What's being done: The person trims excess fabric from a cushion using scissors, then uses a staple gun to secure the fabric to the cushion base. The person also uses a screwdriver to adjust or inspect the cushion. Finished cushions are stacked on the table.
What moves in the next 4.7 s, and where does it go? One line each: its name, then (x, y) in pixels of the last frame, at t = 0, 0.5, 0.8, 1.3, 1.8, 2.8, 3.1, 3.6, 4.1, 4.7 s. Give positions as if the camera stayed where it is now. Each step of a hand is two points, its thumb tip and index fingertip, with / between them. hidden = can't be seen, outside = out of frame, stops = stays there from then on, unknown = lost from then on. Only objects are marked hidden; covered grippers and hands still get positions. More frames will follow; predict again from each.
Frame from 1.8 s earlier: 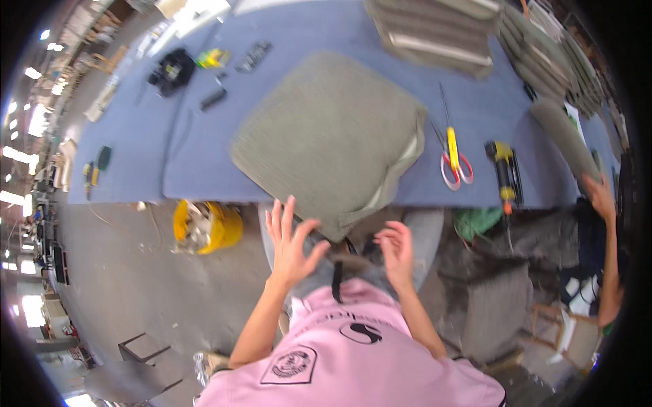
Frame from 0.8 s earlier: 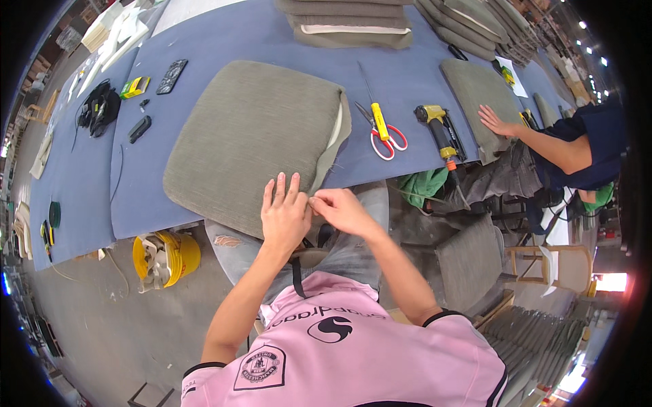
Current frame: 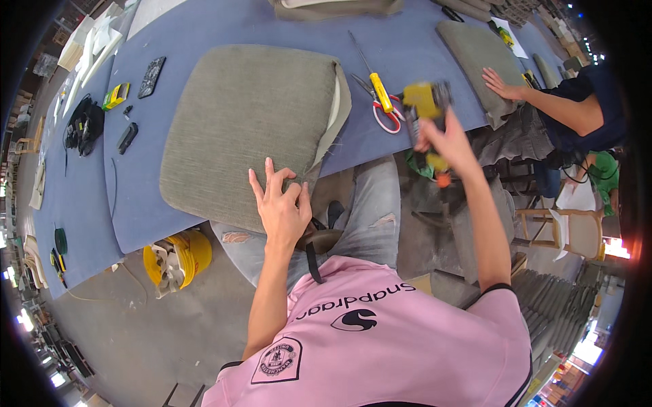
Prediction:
grey-green fabric seat cushion: (253, 130) (257, 125) (259, 127) (236, 139) (228, 154) (234, 150) (242, 145) (245, 140) (248, 147) (248, 137)
yellow and black pneumatic staple gun: (428, 117) (342, 205) (340, 208) (388, 161) (426, 108) (425, 97) (353, 191) (340, 189) (377, 189) (365, 167)
left hand: (302, 186)/(298, 197) (302, 187)/(298, 195) (303, 190)/(299, 199) (264, 220)/(257, 228) (308, 167)/(295, 165) (314, 160)/(302, 165) (311, 164)/(300, 169) (312, 166)/(299, 173) (326, 155)/(317, 147) (335, 133)/(326, 133)
right hand: (418, 127)/(425, 114) (351, 224)/(347, 199) (348, 227)/(345, 199) (382, 174)/(390, 148) (348, 150)/(354, 162) (424, 113)/(432, 96) (352, 212)/(359, 189) (338, 213)/(344, 189) (370, 213)/(375, 182) (364, 194)/(366, 164)

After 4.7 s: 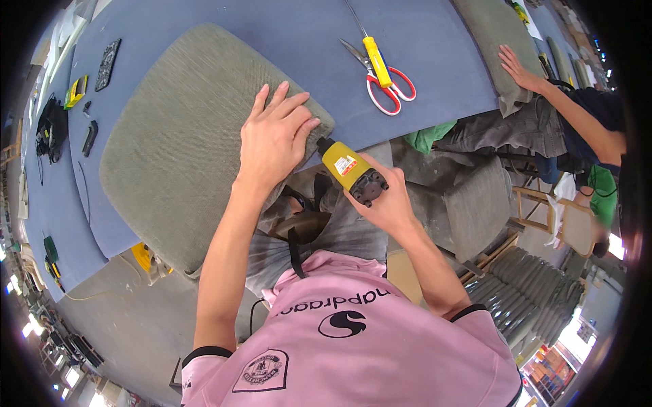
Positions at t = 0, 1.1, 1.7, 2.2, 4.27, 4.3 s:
yellow and black pneumatic staple gun: (351, 171) (347, 173) (341, 176) (338, 184) (329, 192) (329, 192)
left hand: (314, 120)/(303, 119) (302, 145)/(286, 145) (300, 145)/(283, 148) (295, 149)/(279, 155) (284, 164)/(264, 166) (283, 162)/(263, 163)
right hand: (351, 193)/(353, 158) (337, 193)/(342, 164) (335, 195)/(338, 169) (332, 198)/(335, 177) (323, 201)/(325, 181) (322, 203)/(323, 182)

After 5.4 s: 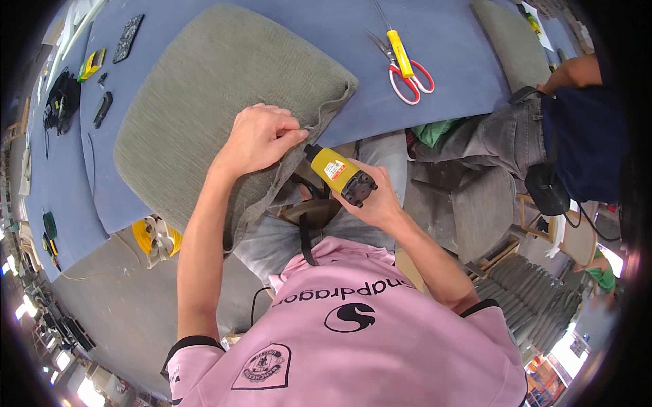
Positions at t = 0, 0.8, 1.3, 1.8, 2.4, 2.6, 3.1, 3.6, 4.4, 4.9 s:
yellow and black pneumatic staple gun: (340, 175) (336, 179) (337, 180) (333, 183) (329, 188) (328, 192) (327, 188) (320, 200) (351, 179) (341, 171)
left hand: (303, 135)/(286, 137) (294, 147)/(276, 146) (287, 155)/(267, 156) (291, 153)/(275, 153) (283, 159)/(263, 155) (285, 161)/(266, 158) (277, 160)/(254, 163) (274, 139)/(249, 149) (296, 153)/(276, 154) (294, 155)/(281, 156)
right hand: (332, 192)/(339, 167) (331, 201)/(340, 167) (327, 199)/(333, 177) (327, 206)/(331, 174) (323, 212)/(328, 177) (324, 213)/(328, 183) (320, 216)/(326, 181) (316, 221)/(322, 188) (346, 202)/(348, 170) (339, 189)/(343, 157)

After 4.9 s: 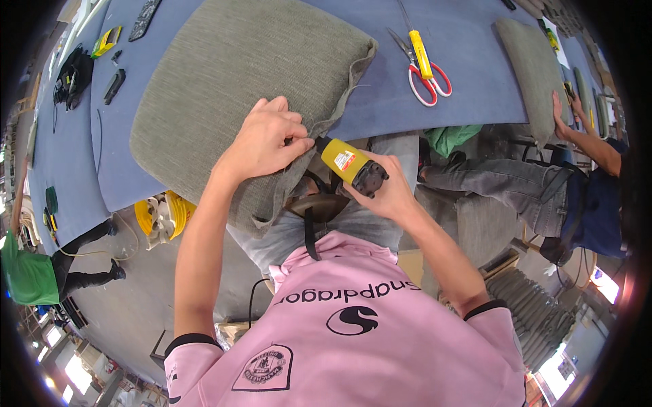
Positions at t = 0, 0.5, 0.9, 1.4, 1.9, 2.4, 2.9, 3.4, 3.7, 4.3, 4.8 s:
grey-green fabric seat cushion: (247, 94) (245, 92) (245, 95) (244, 97) (244, 96) (245, 101) (243, 103) (242, 103) (244, 109) (244, 110) (250, 95)
yellow and black pneumatic staple gun: (351, 166) (345, 171) (348, 173) (344, 179) (346, 177) (340, 186) (336, 192) (338, 192) (330, 201) (324, 206) (362, 193)
left hand: (307, 145)/(292, 145) (306, 140)/(291, 141) (311, 141)/(294, 142) (296, 151)/(281, 149) (294, 158)/(275, 159) (296, 161)/(278, 161) (282, 170)/(260, 168) (284, 171)/(264, 171) (282, 174)/(260, 171) (280, 176)/(261, 176) (313, 140)/(292, 145)
right hand: (348, 184)/(355, 151) (339, 198)/(345, 159) (345, 191)/(350, 171) (340, 199)/(344, 174) (337, 200)/(339, 171) (335, 202)/(340, 171) (328, 214)/(335, 182) (333, 211)/(339, 180) (322, 226)/(326, 189) (316, 231)/(322, 197) (351, 217)/(357, 188)

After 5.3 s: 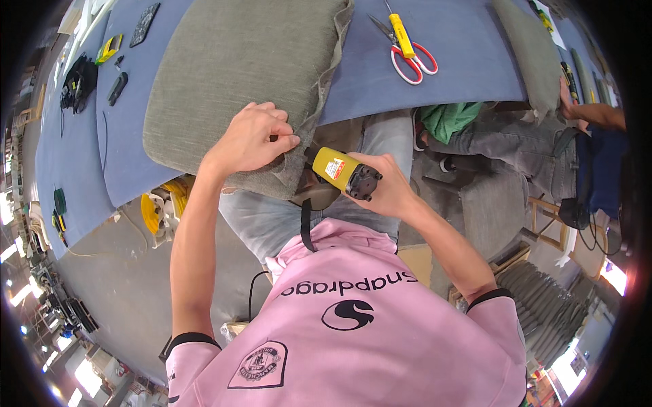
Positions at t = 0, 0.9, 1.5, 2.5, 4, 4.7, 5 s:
grey-green fabric seat cushion: (244, 83) (244, 82) (243, 83) (241, 85) (150, 47) (263, 155) (246, 155)
yellow and black pneumatic staple gun: (344, 173) (344, 179) (342, 181) (339, 197) (458, 47) (462, 55) (462, 55)
yellow-handled screwdriver: (395, 20) (395, 20) (395, 20) (395, 20) (395, 20) outside (149, 16)
left hand: (294, 142)/(275, 145) (290, 154)/(273, 155) (289, 156)/(269, 160) (283, 169)/(262, 166) (111, 194)/(77, 168) (202, 137)/(166, 133) (204, 138)/(167, 131)
right hand: (348, 192)/(342, 161) (347, 197)/(343, 172) (340, 205)/(341, 172) (343, 214)/(338, 192) (408, 30)/(422, 23) outside (167, 5)/outside

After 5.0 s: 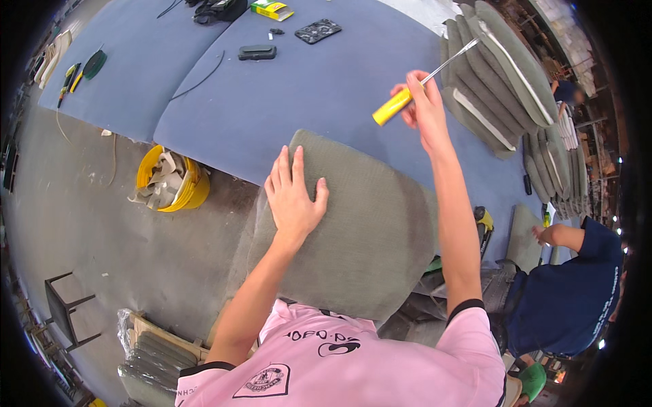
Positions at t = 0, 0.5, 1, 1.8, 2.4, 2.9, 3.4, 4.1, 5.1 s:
grey-green fabric seat cushion: (346, 226) (344, 220) (342, 221) (339, 223) (357, 232) (357, 235) (350, 235) (357, 234) (296, 173)
yellow-handled screwdriver: (413, 91) (337, 90) (338, 77) (346, 88) (456, 134) (509, 197) (498, 226) (466, 181) (485, 245)
left hand: (317, 183)/(299, 149) (316, 187)/(299, 150) (317, 186)/(301, 149) (316, 185)/(301, 149) (311, 182)/(310, 150) (318, 142)/(317, 133) (310, 138)/(306, 134) (317, 141)/(313, 135) (133, 111)/(93, 104)
right hand: (405, 83)/(406, 82) (328, 81)/(326, 87) (327, 77)/(327, 80) (344, 81)/(341, 88) (446, 129)/(443, 129) (507, 190)/(506, 188) (502, 223)/(501, 221) (465, 187)/(470, 187) (480, 177)/(473, 147)

